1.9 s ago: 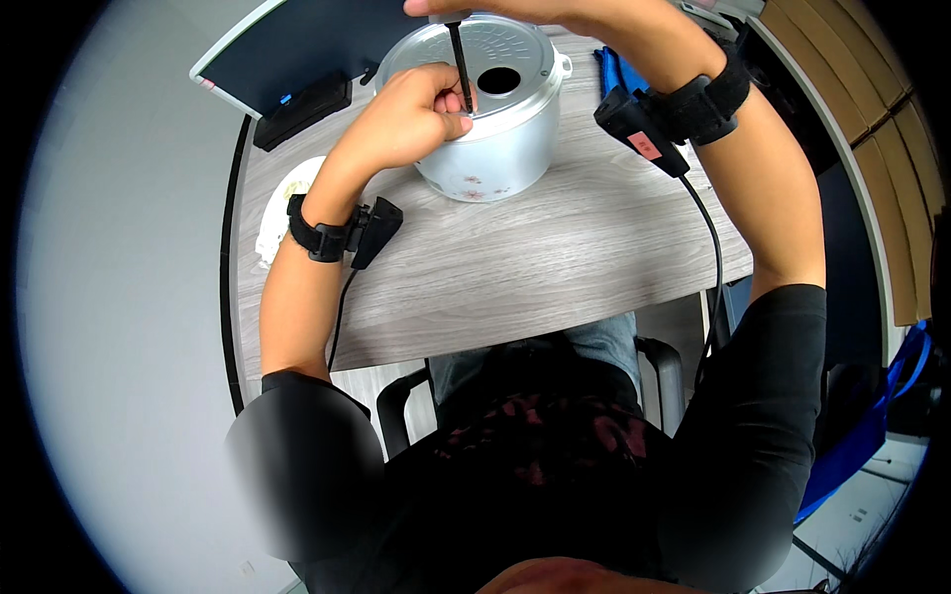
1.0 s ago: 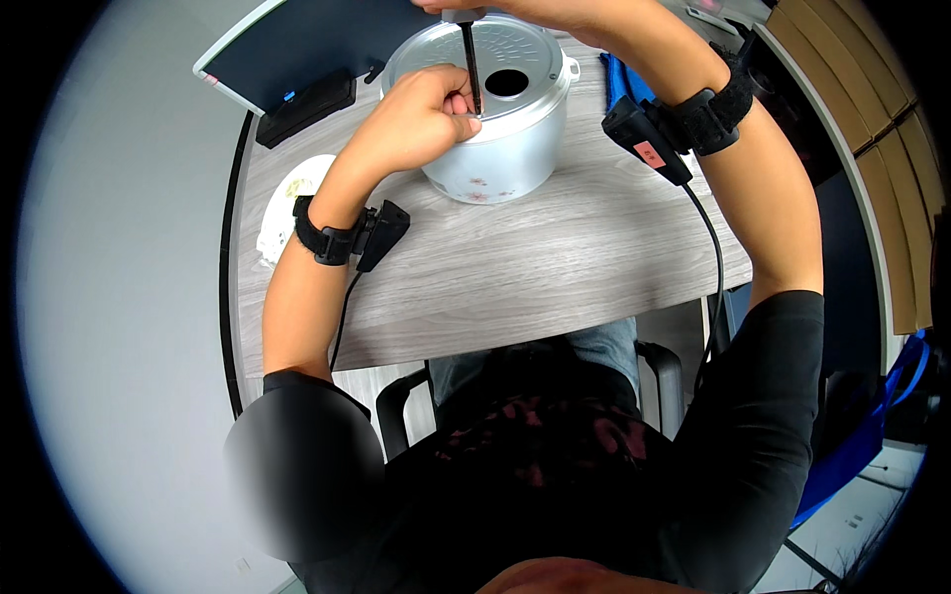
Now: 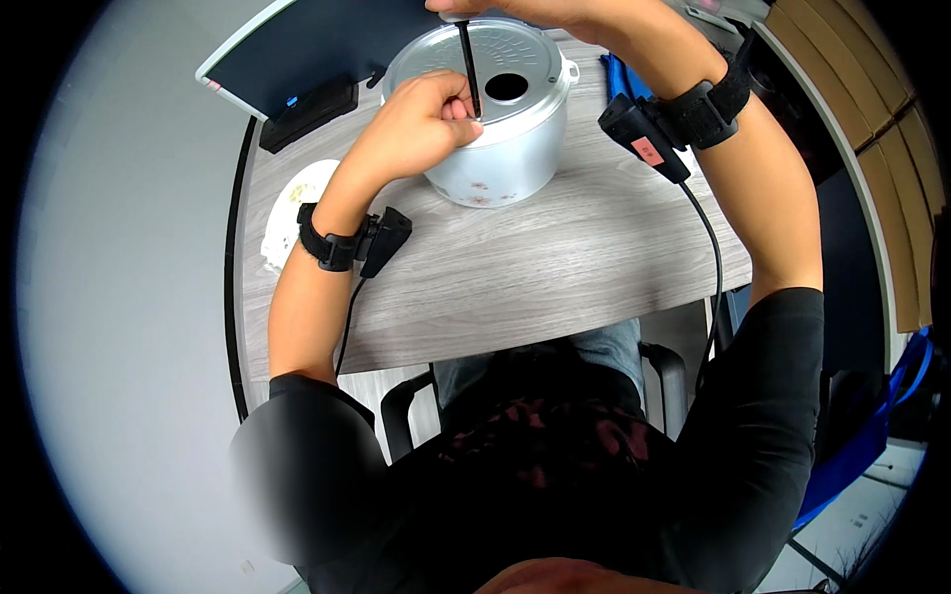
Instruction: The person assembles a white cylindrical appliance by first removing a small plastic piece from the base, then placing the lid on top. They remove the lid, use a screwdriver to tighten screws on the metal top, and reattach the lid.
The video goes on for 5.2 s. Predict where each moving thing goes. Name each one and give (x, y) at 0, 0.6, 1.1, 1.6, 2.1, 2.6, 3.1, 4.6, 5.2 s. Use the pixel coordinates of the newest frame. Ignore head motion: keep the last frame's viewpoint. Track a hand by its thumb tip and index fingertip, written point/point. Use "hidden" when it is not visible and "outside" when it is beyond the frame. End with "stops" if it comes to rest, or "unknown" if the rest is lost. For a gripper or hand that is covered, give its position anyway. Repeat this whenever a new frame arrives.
white cylindrical rice cooker with metal top: (486, 116) (486, 116) (486, 116) (486, 116) (486, 116) (486, 116) (486, 116) (501, 139) (537, 155)
gray-handled screwdriver: (462, 25) (466, 22) (570, 26) (728, 110) (749, 149) (746, 160) (742, 149) (592, 110) (527, 76)
small metal screw: (478, 120) (474, 118) (541, 83) (673, 151) hidden hidden hidden hidden hidden
left hand: (476, 127)/(459, 121) (474, 125)/(461, 117) (540, 90)/(536, 82) (663, 160)/(662, 155) (660, 185)/(657, 182) (676, 182)/(673, 183) (677, 180)/(664, 174) (479, 224)/(451, 168) (553, 169)/(569, 157)
right hand: outside outside outside (757, 67)/(765, 75) (753, 124)/(764, 121) (747, 138)/(760, 129) (741, 128)/(754, 110) (553, 93)/(570, 45) (461, 10)/outside

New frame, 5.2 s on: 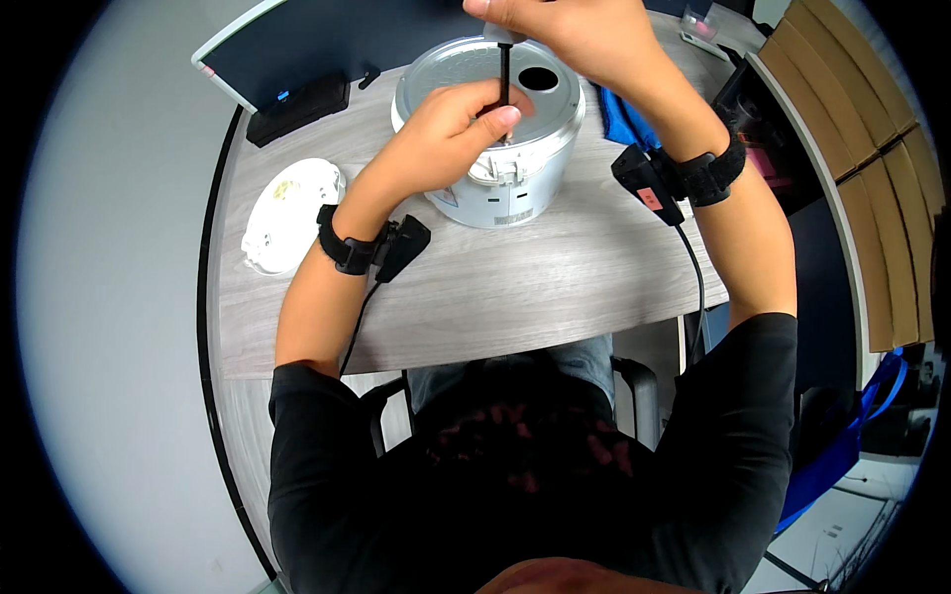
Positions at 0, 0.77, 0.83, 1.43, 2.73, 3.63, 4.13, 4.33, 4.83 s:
gray-handled screwdriver: (505, 40) (510, 53) (510, 54) (512, 54) (525, 39) (535, 50) (531, 45) (540, 42) (531, 43)
small metal screw: (505, 143) (510, 139) (510, 140) (509, 140) (518, 130) stops
left hand: (517, 112)/(524, 113) (525, 119)/(525, 123) (523, 119)/(526, 122) (512, 110)/(518, 111) (526, 110)/(521, 115) (497, 134)/(510, 124) (505, 133)/(512, 122) stops
right hand: outside (487, 24)/outside (488, 27)/outside (497, 40)/(472, 6) (502, 26)/outside (511, 25)/outside (516, 25)/outside (518, 10)/outside (514, 13)/outside

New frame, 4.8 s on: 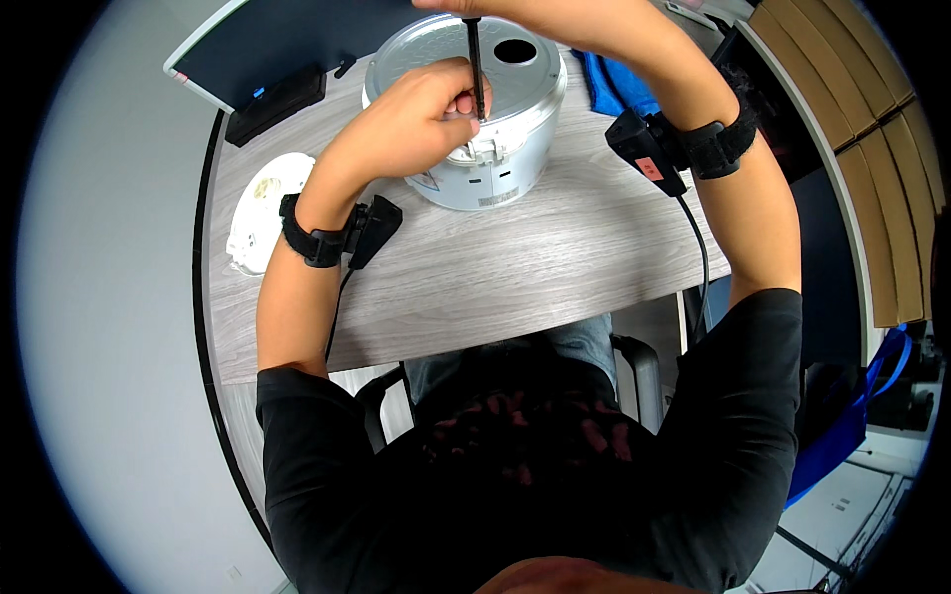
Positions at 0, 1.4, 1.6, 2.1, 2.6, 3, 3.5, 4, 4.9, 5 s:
gray-handled screwdriver: (473, 22) (488, 20) (480, 20) (485, 19) (486, 20) (481, 19) (490, 20) (485, 18) (496, 17) (500, 16)

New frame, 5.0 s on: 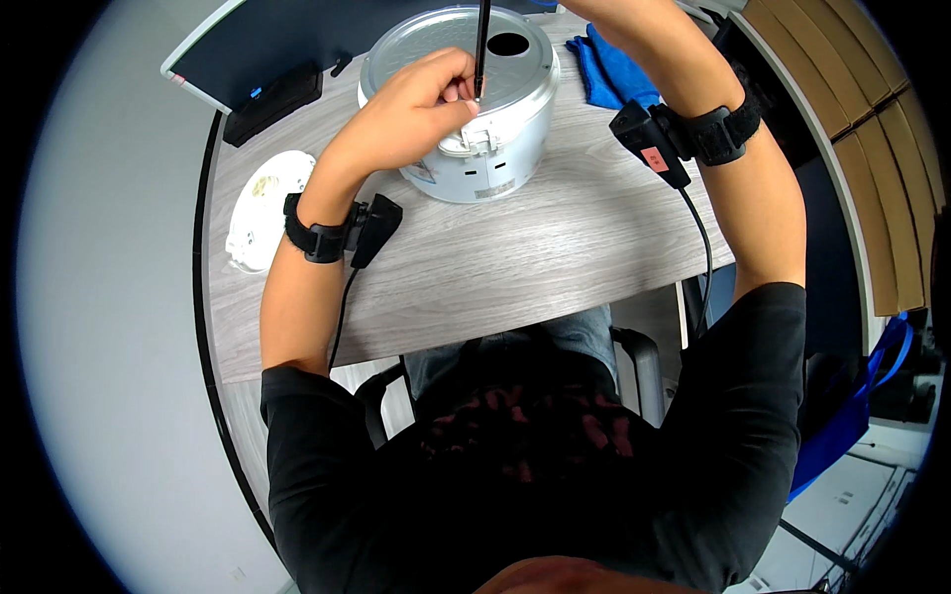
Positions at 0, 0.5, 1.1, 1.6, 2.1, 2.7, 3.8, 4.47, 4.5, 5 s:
white cylindrical rice cooker with metal top: (468, 107) (468, 107) (468, 107) (468, 107) (468, 107) (468, 107) (480, 98) stops
gray-handled screwdriver: (484, 12) (598, 36) (728, 158) (722, 181) (716, 174) (580, 101) (582, 82) (582, 80) (581, 77) (533, 6)
small metal screw: (477, 101) (557, 95) hidden hidden hidden hidden hidden hidden hidden hidden
left hand: (474, 106)/(471, 99) (566, 102)/(549, 98) (632, 178)/(633, 173) (641, 173)/(646, 171) (643, 173)/(646, 170) (517, 205)/(527, 189) (480, 148)/(461, 105) (461, 131)/(461, 99) (465, 132)/(465, 100) (504, 97)/(505, 85)
right hand: outside outside (727, 141)/(740, 136) (717, 167)/(735, 157) (711, 160)/(729, 153) (560, 84)/(558, 53) (555, 52)/(549, 26) (557, 48)/(551, 26) (557, 44)/(551, 24) outside

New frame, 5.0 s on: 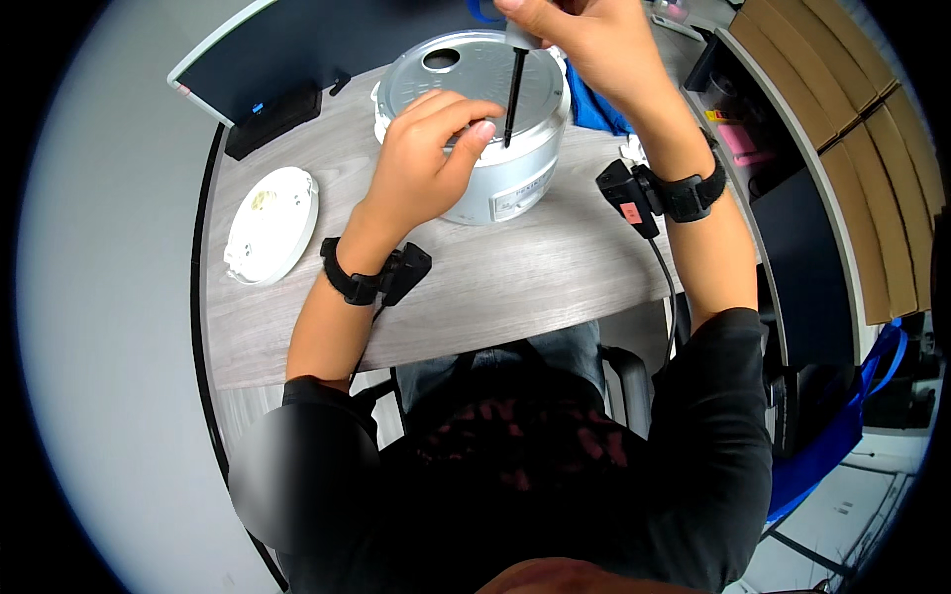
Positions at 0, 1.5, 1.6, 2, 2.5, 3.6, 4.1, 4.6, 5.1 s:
gray-handled screwdriver: (523, 40) (485, 38) (488, 36) (484, 34) (493, 32) (494, 31) (488, 40) (495, 45) (499, 39)
left hand: (495, 129)/(496, 116) (498, 117)/(502, 113) (503, 122)/(491, 117) (504, 118)/(502, 111) (498, 147)/(496, 127) (486, 144)/(486, 126) stops
right hand: outside (474, 20)/outside (460, 31)/(473, 7) (476, 23)/outside (464, 16)/outside (474, 1)/outside (461, 15)/outside (454, 18)/outside (463, 5)/outside

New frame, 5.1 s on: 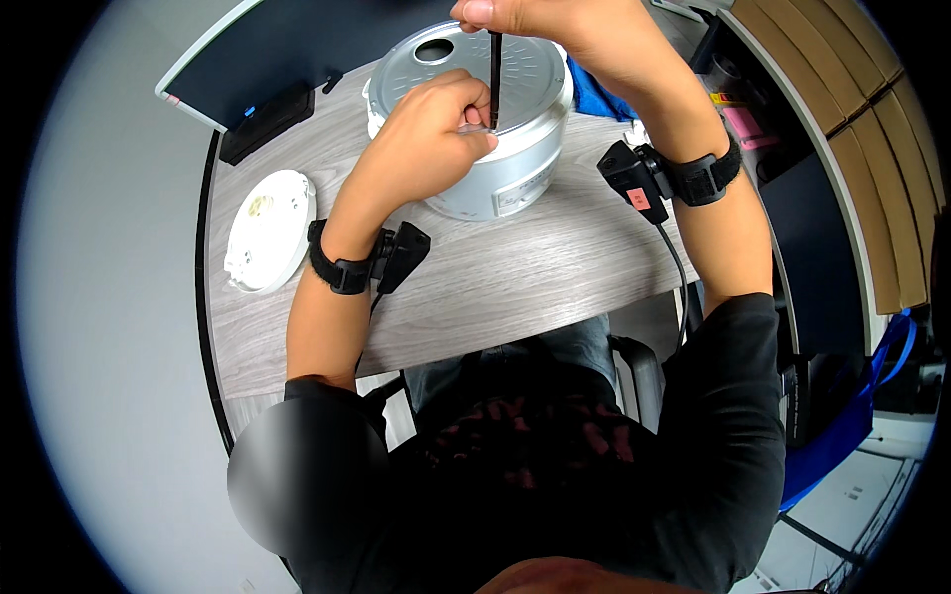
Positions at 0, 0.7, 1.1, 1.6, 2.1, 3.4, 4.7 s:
gray-handled screwdriver: (495, 33) (487, 37) (483, 36) (492, 24) (503, 29) (629, 57) (728, 161)
small metal screw: (493, 131) (492, 131) (492, 130) (497, 128) (495, 130) (555, 122) hidden
left hand: (487, 139)/(481, 120) (486, 138)/(478, 122) (484, 139)/(479, 120) (492, 136)/(479, 127) (491, 136)/(478, 128) (559, 135)/(555, 120) (648, 197)/(634, 190)
right hand: outside (454, 19)/outside (449, 13)/outside outside outside outside (731, 142)/(736, 142)

